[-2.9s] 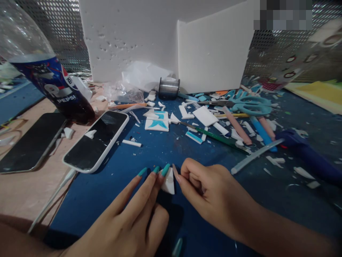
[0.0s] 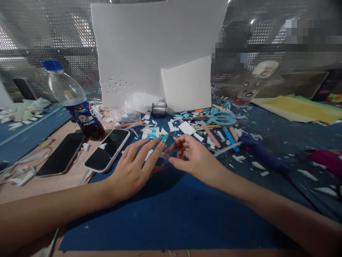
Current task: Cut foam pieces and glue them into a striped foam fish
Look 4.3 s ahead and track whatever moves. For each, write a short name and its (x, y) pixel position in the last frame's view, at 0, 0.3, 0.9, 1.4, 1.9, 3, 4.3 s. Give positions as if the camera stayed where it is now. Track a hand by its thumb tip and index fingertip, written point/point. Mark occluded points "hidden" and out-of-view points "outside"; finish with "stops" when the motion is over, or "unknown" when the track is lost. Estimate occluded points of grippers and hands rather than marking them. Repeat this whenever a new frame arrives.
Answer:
small white foam strip: (165, 156) hidden hidden hidden hidden hidden (151, 149)
dark blue hot glue gun: (260, 152) (260, 152) (251, 148) (257, 145) (254, 120) (201, 125) (201, 126)
left hand: (156, 161)/(162, 145) (157, 163)/(165, 161) (183, 163)/(183, 156) (212, 137)/(221, 136) (176, 149)/(181, 145) (151, 140)/(156, 139) (155, 156)/(154, 139)
right hand: (168, 157)/(174, 149) (168, 164)/(173, 154) (249, 157)/(271, 146) (257, 147)/(263, 142) (239, 122)/(241, 139) (191, 130)/(189, 140) (192, 133)/(189, 144)

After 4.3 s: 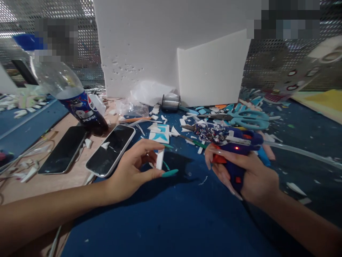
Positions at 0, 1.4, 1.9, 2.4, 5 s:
dark blue hot glue gun: (232, 138) (215, 168) (214, 168) (213, 168) (215, 161)
left hand: (164, 171)/(164, 149) (163, 169)/(155, 136) (163, 169)/(157, 137) (162, 168)/(156, 138) (162, 166)/(153, 136)
right hand: (218, 148)/(211, 161) (209, 182)/(199, 180) unknown

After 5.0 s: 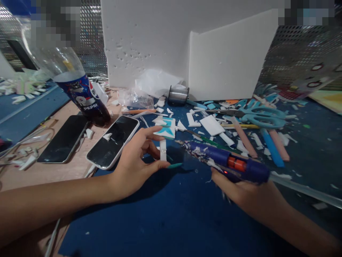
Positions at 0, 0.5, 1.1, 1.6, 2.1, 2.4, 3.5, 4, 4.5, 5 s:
white triangular foam fish head: hidden hidden (161, 165) (161, 165) (161, 165) (161, 165) (161, 165) (158, 175) (167, 176) (167, 175)
small white foam strip: (163, 150) (164, 153) (174, 168) (173, 167) (177, 173) (188, 167) (182, 165) (183, 166) (180, 169) (181, 168)
dark blue hot glue gun: (227, 160) (239, 154) (297, 170) (311, 180) stops
left hand: (169, 162)/(161, 129) (170, 162)/(161, 132) (177, 177)/(176, 148) (179, 182)/(170, 139) (181, 189)/(171, 136) (174, 184)/(170, 132) (167, 187)/(167, 142) (156, 176)/(168, 147) (161, 175)/(174, 155) (165, 178)/(171, 162)
right hand: (220, 166)/(213, 177) (216, 164)/(241, 153) (283, 181)/(324, 181) (209, 165)/(218, 184) (179, 161)/(185, 167) (187, 152)/(198, 165) (183, 152)/(190, 161) (197, 183)/(192, 150) (191, 183)/(187, 156) (187, 184)/(185, 158)

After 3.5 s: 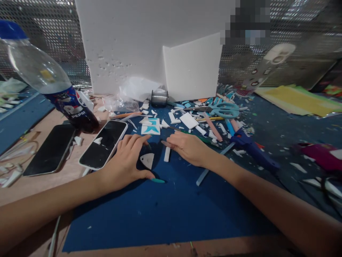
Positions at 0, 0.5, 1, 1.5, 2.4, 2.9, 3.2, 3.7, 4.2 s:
white triangular foam fish head: (148, 161) (148, 164) (155, 162) (154, 160) (157, 156) stops
left hand: (157, 174)/(153, 137) (147, 168)/(154, 141) (151, 165)/(159, 146) (155, 166)/(157, 152) (164, 165)/(160, 148) (160, 161)/(160, 147) (158, 163)/(158, 149) (155, 163)/(159, 150) (156, 160)/(158, 151)
right hand: (167, 144)/(174, 150) (179, 164)/(173, 141) (175, 166)/(170, 145) (172, 168)/(169, 147) (174, 153)/(176, 166) (173, 154)/(182, 170) (172, 157)/(182, 171) stops

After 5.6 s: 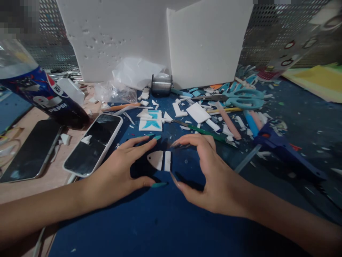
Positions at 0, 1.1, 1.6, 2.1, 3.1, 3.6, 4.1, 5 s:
L-shaped white and blue foam piece: (179, 111) (179, 111) (179, 111) (179, 111) (182, 98) (183, 145) (185, 137) (131, 192)
left hand: (152, 176)/(157, 140) (147, 172)/(157, 137) (147, 171)/(157, 140) (146, 180)/(156, 143) (146, 176)/(154, 150) (158, 123)/(154, 137) (172, 105)/(160, 129) (130, 169)/(134, 159)
right hand: (180, 174)/(178, 146) (178, 176)/(174, 149) (177, 175)/(174, 148) (187, 157)/(185, 137) (175, 103)/(173, 98) (181, 133)/(184, 144) (182, 151)/(177, 146) (201, 137)/(208, 130)

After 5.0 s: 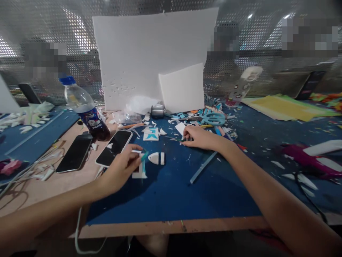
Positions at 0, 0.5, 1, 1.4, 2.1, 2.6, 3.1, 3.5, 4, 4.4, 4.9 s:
green craft knife: (186, 141) (183, 142) (178, 151) (173, 160) (160, 166) (157, 165) (156, 166) (157, 167) (157, 167) (159, 167) (162, 172)
left hand: (141, 154)/(143, 150) (137, 190)/(145, 169) (130, 222)/(146, 176) unknown

